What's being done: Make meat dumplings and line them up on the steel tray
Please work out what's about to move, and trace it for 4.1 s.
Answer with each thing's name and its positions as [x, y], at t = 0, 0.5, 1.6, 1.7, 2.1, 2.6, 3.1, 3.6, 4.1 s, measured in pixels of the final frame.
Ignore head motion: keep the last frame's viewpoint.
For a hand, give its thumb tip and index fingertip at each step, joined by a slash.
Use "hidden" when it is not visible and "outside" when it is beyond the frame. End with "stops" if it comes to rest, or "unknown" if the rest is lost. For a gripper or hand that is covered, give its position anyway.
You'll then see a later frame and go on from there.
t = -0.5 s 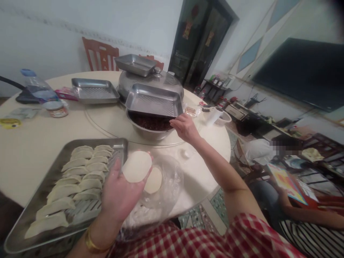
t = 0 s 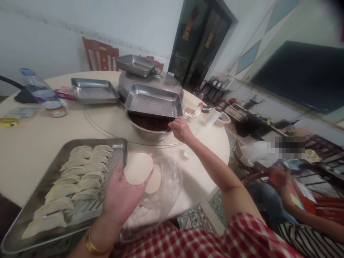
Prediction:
round dumpling wrapper: [139, 168] [138, 169] [140, 168] [138, 170] [137, 167] [143, 169] [142, 175] [145, 175] [148, 178]
metal spoon: [168, 127] [171, 121] [169, 118] [168, 124] [169, 119] [165, 151] [158, 156] [162, 165] [164, 157]
portion of meat filling: hidden hidden [158, 119] [158, 126] [157, 120] [147, 160] [140, 163] [144, 166] [150, 174]
left hand: [123, 162]/[139, 150] [121, 163]/[137, 150] [124, 163]/[142, 152] [120, 162]/[138, 152] [121, 159]/[138, 151] [127, 159]/[146, 150] [140, 165]/[143, 159] [151, 167]/[147, 166] [151, 167]/[152, 166]
right hand: [168, 123]/[169, 131] [174, 116]/[172, 123] [185, 113]/[181, 118] [181, 116]/[178, 120] [186, 116]/[182, 119] [186, 136]/[181, 142] [182, 147]/[175, 151] [184, 162]/[177, 164] [187, 152]/[181, 154]

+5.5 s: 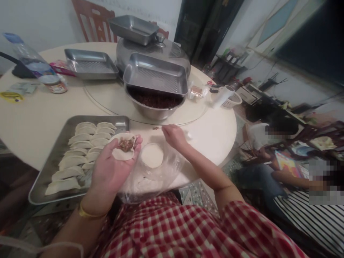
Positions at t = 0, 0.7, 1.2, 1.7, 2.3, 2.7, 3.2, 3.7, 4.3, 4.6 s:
round dumpling wrapper: [124, 147] [118, 152] [134, 157] [137, 162] [141, 162] [146, 162] [145, 162] [145, 161] [146, 161] [142, 163]
portion of meat filling: [126, 145] [119, 150] [137, 156] [139, 159] [142, 160] [146, 159] [144, 160] [144, 160] [144, 158] [142, 161]
left hand: [120, 140]/[123, 134] [108, 143]/[119, 138] [124, 146]/[132, 143] [132, 149]/[135, 145] [137, 152]/[142, 146] [139, 149]/[147, 146] [142, 151]/[143, 148] [138, 150]/[145, 142] [136, 148]/[146, 143] [135, 149]/[143, 145]
right hand: [166, 129]/[163, 130] [155, 127]/[155, 129] [134, 153]/[132, 152] [147, 151]/[140, 150] [159, 162]/[155, 162] [153, 169]/[150, 166] [158, 157]/[151, 157] [158, 153]/[152, 151] [157, 152]/[155, 152] [148, 161]/[142, 159]

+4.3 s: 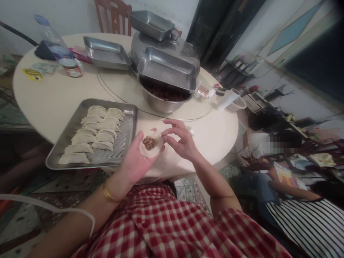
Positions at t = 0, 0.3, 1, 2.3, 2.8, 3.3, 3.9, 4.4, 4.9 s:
round dumpling wrapper: [151, 145] [148, 145] [148, 144] [151, 144] [156, 144] [154, 144] [153, 145] [148, 140] [151, 138]
left hand: [143, 132]/[153, 129] [142, 133]/[151, 129] [141, 132]/[152, 128] [143, 132]/[157, 128] [148, 130]/[162, 129] [143, 132]/[158, 128] [138, 130]/[157, 127] [130, 124]/[155, 123] [130, 122]/[153, 120]
right hand: [162, 137]/[160, 137] [154, 143]/[149, 142] [156, 148]/[150, 142] [200, 128]/[190, 123] [202, 124]/[199, 121] [209, 121]/[204, 117] [173, 146]/[162, 129] [188, 140]/[182, 126] [201, 123]/[198, 120]

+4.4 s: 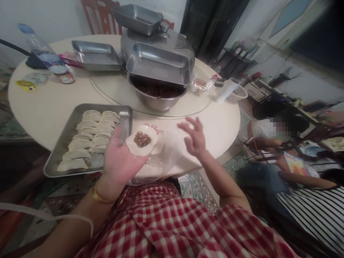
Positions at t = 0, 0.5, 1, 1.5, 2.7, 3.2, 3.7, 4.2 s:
round dumpling wrapper: [142, 140] [144, 138] [149, 145] [139, 141] [137, 140] [139, 140] [142, 142] [144, 143]
portion of meat filling: [142, 139] [144, 138] [151, 144] hidden [138, 138] [141, 140] [142, 141] [144, 143]
left hand: [121, 126]/[148, 123] [120, 125]/[145, 120] [132, 129]/[153, 124] [119, 130]/[142, 124] [109, 125]/[137, 119] [113, 125]/[140, 119] [115, 125]/[142, 121] [120, 125]/[146, 122]
right hand: [183, 137]/[176, 124] [198, 118]/[195, 115] [155, 143]/[146, 125] [136, 177]/[125, 152] [152, 179]/[144, 160] [155, 172]/[147, 153] [175, 164]/[160, 151] [178, 155]/[169, 147]

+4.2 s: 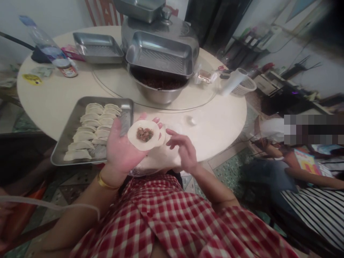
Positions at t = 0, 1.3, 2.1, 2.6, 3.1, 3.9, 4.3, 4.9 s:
round dumpling wrapper: [144, 135] [156, 146] [159, 145] [156, 144] [158, 145] [152, 145] [153, 147] [155, 142]
portion of meat filling: [144, 135] [156, 146] hidden hidden hidden hidden hidden hidden
left hand: [119, 116]/[146, 115] [157, 134]/[164, 125] [159, 138]/[165, 126] [158, 137]/[158, 123] [153, 142]/[152, 142] [148, 145]/[149, 142] [148, 146]/[151, 146] [148, 146]/[149, 146]
right hand: [178, 147]/[169, 139] [156, 157]/[155, 154] [164, 144]/[167, 127] [159, 144]/[156, 142] [165, 146]/[160, 144] [156, 148]/[149, 147] [153, 149]/[152, 149] [160, 141]/[157, 140]

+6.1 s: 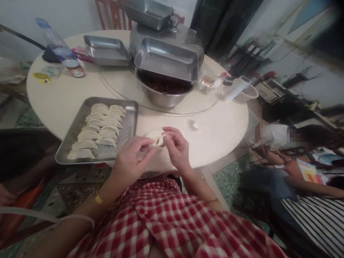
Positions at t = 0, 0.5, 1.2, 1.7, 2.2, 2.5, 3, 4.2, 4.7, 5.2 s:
round dumpling wrapper: [159, 142] [158, 142] [157, 141] [157, 143] [152, 147] [155, 144] [152, 144] [147, 140] [147, 141] [153, 137]
left hand: [154, 148]/[153, 144] [152, 145]/[153, 143] [149, 143]/[149, 136] [151, 145]/[152, 148] [149, 145]/[151, 144] [151, 146]/[153, 144] [150, 144]/[151, 144] [139, 140]/[146, 133] [146, 141]/[150, 138] [155, 140]/[149, 140]
right hand: [165, 137]/[161, 137] [164, 136]/[160, 137] [166, 139]/[161, 138] [162, 142]/[157, 141] [157, 146]/[151, 146] [159, 140]/[155, 140] [155, 144]/[153, 145] [153, 145]/[145, 134] [152, 147]/[148, 125] [163, 138]/[160, 133]

